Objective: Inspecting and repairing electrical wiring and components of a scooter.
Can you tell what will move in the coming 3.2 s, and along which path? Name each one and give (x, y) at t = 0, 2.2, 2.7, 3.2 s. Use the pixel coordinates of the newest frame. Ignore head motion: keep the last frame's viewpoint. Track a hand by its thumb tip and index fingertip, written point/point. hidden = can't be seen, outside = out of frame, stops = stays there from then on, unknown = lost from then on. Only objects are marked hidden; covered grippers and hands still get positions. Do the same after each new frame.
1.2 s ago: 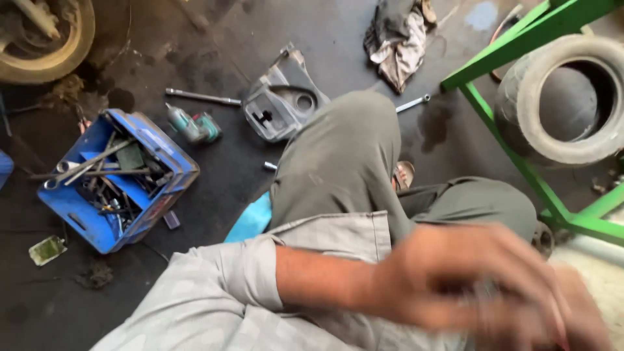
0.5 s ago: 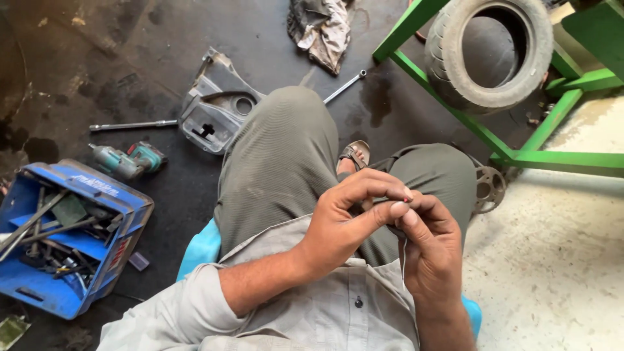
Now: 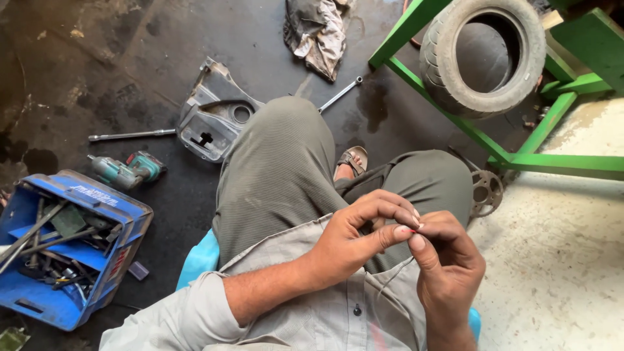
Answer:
left hand: (403, 234)/(409, 226) outside outside (406, 246)/(415, 233)

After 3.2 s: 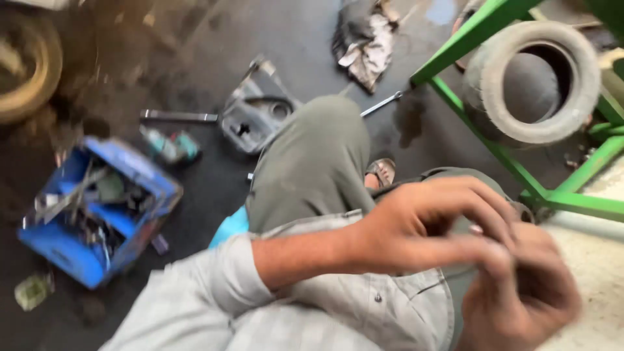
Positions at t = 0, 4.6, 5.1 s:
left hand: (467, 255)/(477, 247) (466, 309)/(485, 304) (419, 200)/(424, 202)

